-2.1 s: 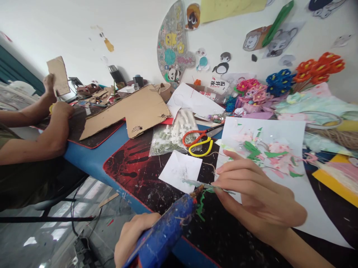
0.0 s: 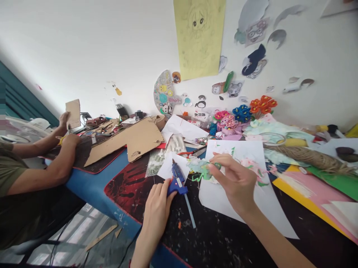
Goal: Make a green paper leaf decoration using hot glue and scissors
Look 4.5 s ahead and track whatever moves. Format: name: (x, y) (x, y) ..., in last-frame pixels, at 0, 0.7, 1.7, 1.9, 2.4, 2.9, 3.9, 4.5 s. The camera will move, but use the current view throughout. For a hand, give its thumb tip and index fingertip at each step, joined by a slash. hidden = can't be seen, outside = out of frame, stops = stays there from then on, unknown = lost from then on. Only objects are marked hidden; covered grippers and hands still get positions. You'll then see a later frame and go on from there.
blue hot glue gun: (178, 182) (169, 194) stops
green paper leaf cutout with green trim: (202, 168) (194, 198) (192, 201) (192, 202) (226, 182) (236, 169) (222, 174) (226, 176)
left hand: (174, 192)/(171, 181) (182, 182)/(186, 181) (188, 191)/(190, 192) (185, 187)/(187, 188) (189, 166)/(190, 175) (212, 152)/(211, 159) (219, 170)/(220, 154) (217, 170)/(216, 170)
right hand: (210, 167)/(212, 168) (200, 191)/(200, 191) (198, 195)/(197, 196) (199, 195)/(198, 195) (231, 175)/(231, 174) (246, 162)/(249, 163) (227, 174)/(230, 174) (230, 170)/(233, 174)

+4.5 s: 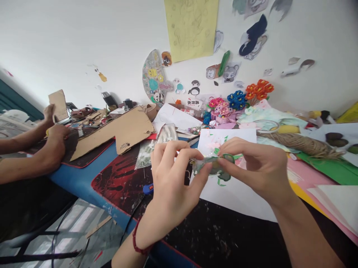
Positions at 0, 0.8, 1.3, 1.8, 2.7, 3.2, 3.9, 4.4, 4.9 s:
left hand: (204, 160)/(202, 161) (199, 157)/(198, 165) (199, 158)/(198, 164) (198, 157)/(197, 164) (201, 159)/(196, 145) (205, 160)/(197, 144) (213, 160)/(202, 144) (212, 159)/(203, 143) (211, 158)/(202, 143)

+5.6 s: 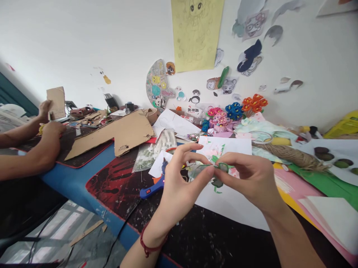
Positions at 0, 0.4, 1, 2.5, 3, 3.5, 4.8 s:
green paper leaf cutout with green trim: (208, 173) (208, 176) (218, 163) (225, 163) (224, 166) stops
left hand: (213, 165)/(204, 149) (201, 155)/(201, 146) (205, 129)/(204, 131) (228, 156)/(227, 161) (226, 151)/(227, 156) (225, 152)/(225, 157) (223, 156)/(224, 158)
right hand: (213, 170)/(218, 175) (213, 171)/(218, 178) (226, 160)/(230, 163) (228, 158)/(230, 160) (225, 164)/(227, 164) (223, 166)/(224, 163) (228, 161)/(229, 162)

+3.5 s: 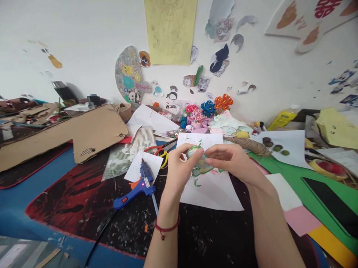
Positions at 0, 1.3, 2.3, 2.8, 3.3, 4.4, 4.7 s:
left hand: (203, 148)/(204, 153) (202, 152)/(203, 154) (202, 151)/(205, 156) (201, 152)/(208, 150) (200, 152)/(207, 151) (199, 150)/(196, 149) (199, 149)/(199, 150)
right hand: (203, 161)/(203, 159) (206, 156)/(208, 158) (204, 156)/(206, 158) (204, 153)/(205, 157) (206, 153)/(206, 159) (203, 155)/(204, 158) (202, 157)/(203, 162)

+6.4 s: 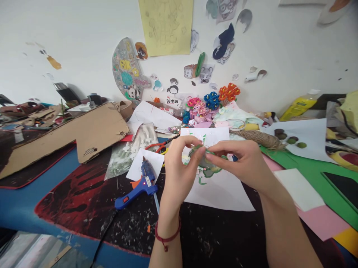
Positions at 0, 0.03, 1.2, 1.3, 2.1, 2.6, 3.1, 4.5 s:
left hand: (202, 147)/(202, 148) (202, 147)/(202, 148) (201, 149)/(202, 147) (201, 149)/(202, 147) (199, 146)/(201, 147) (198, 146)/(202, 148) (205, 150)/(202, 143) (195, 145)/(192, 145)

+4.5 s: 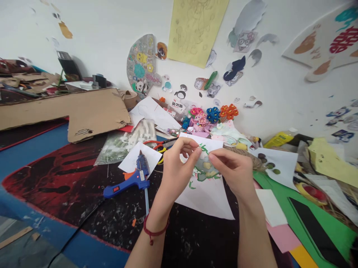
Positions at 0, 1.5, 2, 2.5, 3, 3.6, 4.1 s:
left hand: (201, 149)/(199, 148) (202, 151)/(202, 149) (201, 152)/(201, 149) (204, 153)/(207, 151) (203, 152)/(205, 154) (203, 150)/(206, 153) (204, 153)/(207, 157)

